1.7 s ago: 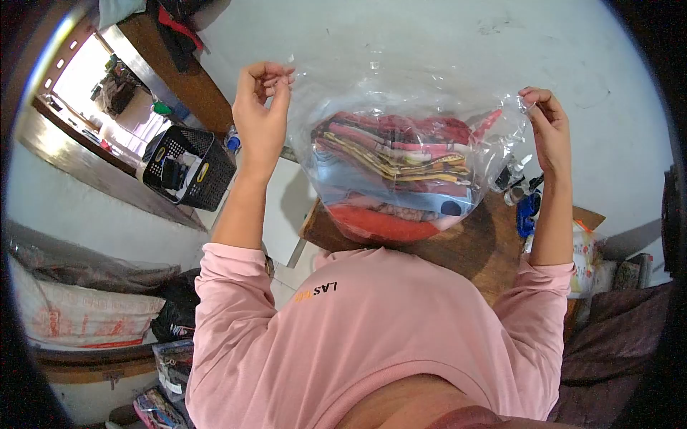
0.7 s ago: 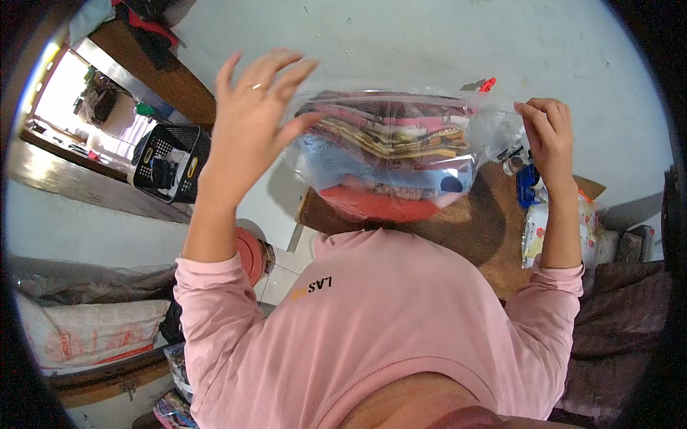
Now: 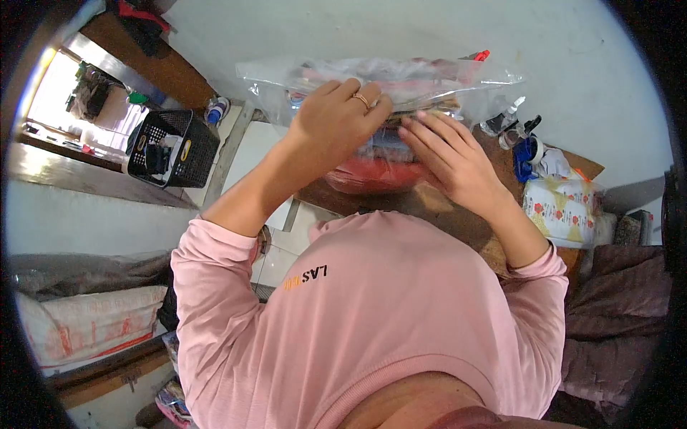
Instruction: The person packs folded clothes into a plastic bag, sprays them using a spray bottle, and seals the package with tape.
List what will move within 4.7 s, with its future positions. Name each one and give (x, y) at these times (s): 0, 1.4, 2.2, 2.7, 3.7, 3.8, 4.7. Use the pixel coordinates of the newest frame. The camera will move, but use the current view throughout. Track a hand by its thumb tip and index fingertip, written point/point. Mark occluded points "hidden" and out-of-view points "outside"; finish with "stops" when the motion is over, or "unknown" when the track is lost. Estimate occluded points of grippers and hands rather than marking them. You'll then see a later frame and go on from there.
clear plastic bag of folded clothes: (381, 123) (392, 123) (373, 114) (370, 114) (378, 113) (380, 111) (378, 104)
left hand: (366, 123)/(386, 100) (361, 64)/(386, 33) (321, 165)/(326, 153) (247, 73)/(218, 50) (267, 91)/(277, 66) (277, 85)/(275, 71) (299, 122)/(299, 97)
right hand: (427, 165)/(407, 131) (482, 44)/(489, 36) (455, 172)/(465, 153) (515, 73)/(507, 66) (491, 68)/(491, 63) (479, 61)/(487, 61) (471, 112)/(468, 93)

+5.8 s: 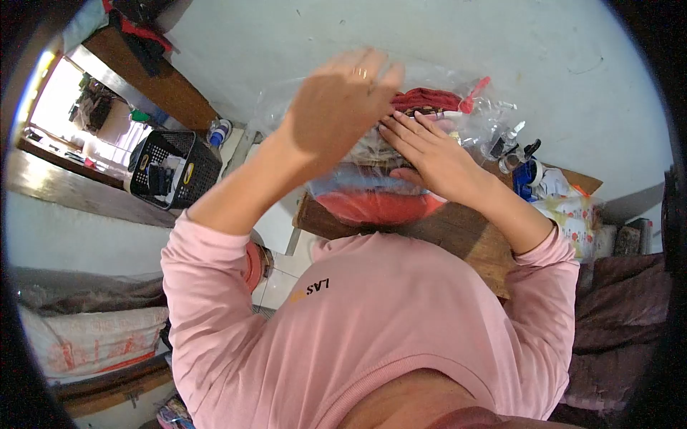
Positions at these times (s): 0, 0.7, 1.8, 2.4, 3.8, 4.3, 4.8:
clear plastic bag of folded clothes: (378, 150) (388, 156) (389, 160) (375, 160) (385, 158) stops
left hand: (385, 100)/(388, 79) (389, 175)/(398, 159) (378, 187)/(388, 177) (338, 162)/(334, 135) (385, 182)/(391, 168) (385, 197)/(394, 181) (374, 195)/(388, 175)
right hand: (397, 171)/(386, 128) (405, 166)/(397, 131) (417, 177)/(410, 145) (423, 200)/(425, 165) (433, 204)/(424, 176) (424, 206)/(412, 182) (431, 208)/(416, 177)

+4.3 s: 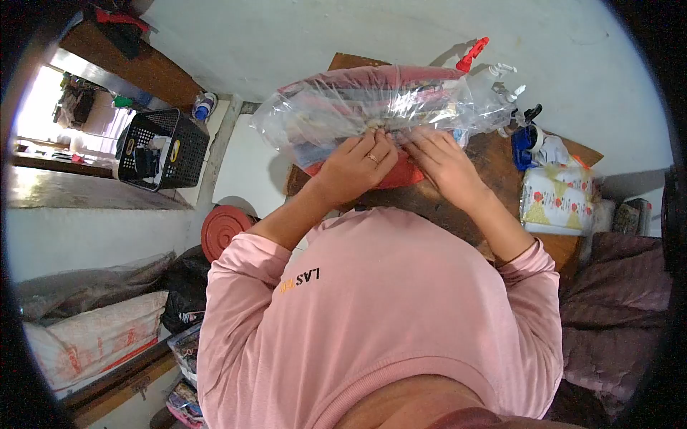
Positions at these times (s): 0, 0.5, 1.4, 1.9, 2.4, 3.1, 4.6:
clear plastic bag of folded clothes: (376, 118) (379, 117) (390, 104) (382, 105) (386, 107) (384, 105) (357, 118)
blue tape dispenser: (526, 147) (526, 147) (526, 147) (526, 147) (526, 147) (512, 160) (509, 161)
left hand: (379, 159)/(389, 141) (367, 157)/(382, 135) stops
right hand: (423, 168)/(408, 142) (430, 170)/(413, 136) (526, 159)/(539, 163) (514, 168)/(515, 173) (516, 175)/(515, 177) (513, 191)/(510, 202) (400, 127)/(425, 140)

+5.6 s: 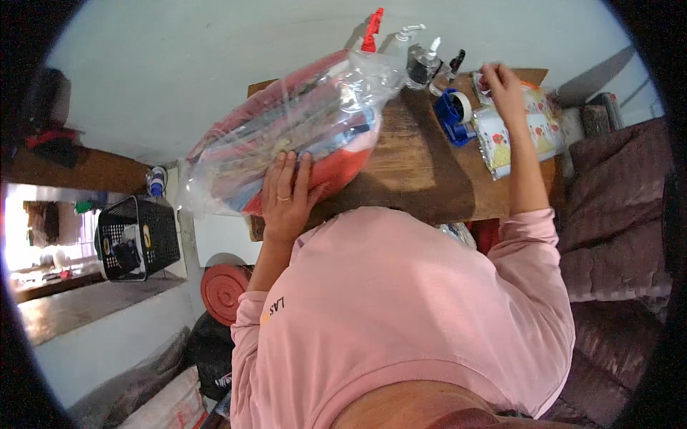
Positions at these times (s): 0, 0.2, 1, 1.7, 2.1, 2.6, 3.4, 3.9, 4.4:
clear plastic bag of folded clothes: (292, 134) (294, 128) (296, 131) (293, 130) (288, 141) (275, 156) (261, 162) (263, 161) (264, 157)
left hand: (322, 185)/(306, 157) (322, 180)/(308, 154) (322, 182)/(305, 155) (319, 181)/(308, 153) (321, 185)/(308, 154) (279, 202)/(278, 173) (240, 220)/(238, 196) (242, 220)/(241, 194) (242, 217)/(241, 191)
right hand: (483, 66)/(482, 72) (464, 123)/(468, 119) (464, 135)/(466, 138) (467, 155)/(465, 163) (468, 125)/(468, 144) (312, 107)/(325, 138) (249, 183)/(283, 182) (249, 186)/(279, 183) (272, 162)/(279, 138)

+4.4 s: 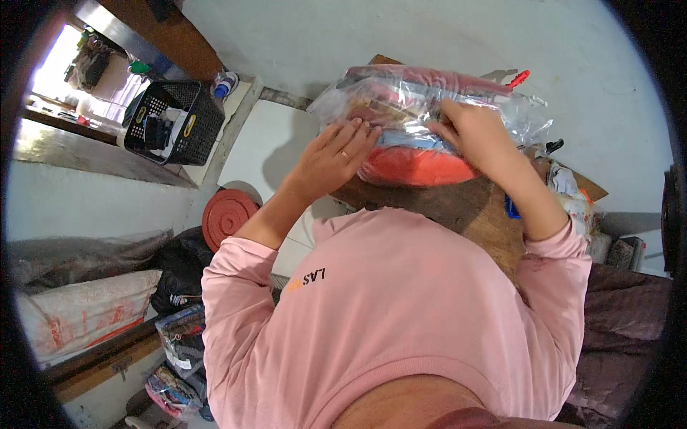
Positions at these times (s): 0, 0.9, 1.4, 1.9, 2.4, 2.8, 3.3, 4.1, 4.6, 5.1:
clear plastic bag of folded clothes: (421, 120) (480, 121) (498, 132) (505, 137) (505, 138) (504, 136) (499, 131) (488, 125) (508, 129) (503, 127)
left hand: (357, 155)/(376, 133) (439, 169)/(436, 118) (499, 179)/(506, 160) (521, 165)/(524, 142) (511, 177)/(516, 160) (499, 184)/(505, 165) (496, 171)/(507, 155) (487, 173)/(481, 161) (487, 178)/(504, 160) (471, 178)/(500, 161)
right hand: (429, 128)/(441, 115) (506, 189)/(526, 143) (519, 183)/(519, 170) (516, 188)/(524, 169) (517, 179)/(511, 169) (509, 190)/(512, 182) (508, 189)/(512, 178) (495, 174)/(493, 175) (542, 173)/(537, 166) (519, 205)/(520, 210)

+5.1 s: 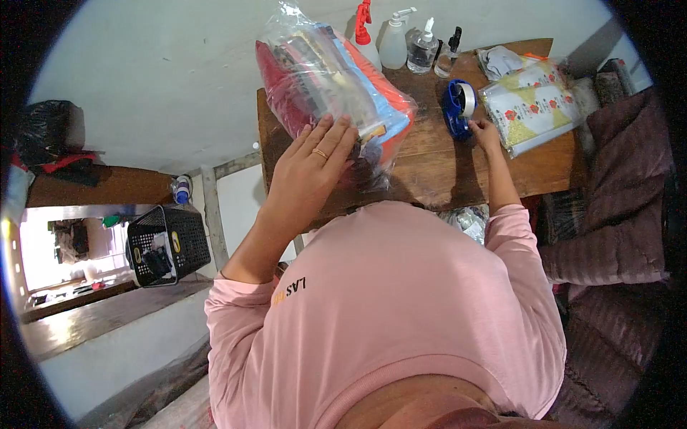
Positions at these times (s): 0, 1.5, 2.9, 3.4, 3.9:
clear plastic bag of folded clothes: (333, 94) (337, 94) (333, 95) (345, 92) (353, 90)
blue tape dispenser: (458, 108) (453, 119) stops
left hand: (344, 164)/(352, 129) (349, 161)/(356, 126) (354, 154)/(367, 121) (347, 162)/(351, 122) (342, 160)/(343, 131)
right hand: (468, 120)/(474, 122) (480, 146)/(487, 156) (389, 147)/(407, 169) (472, 135)/(476, 135) (470, 137)/(477, 140)

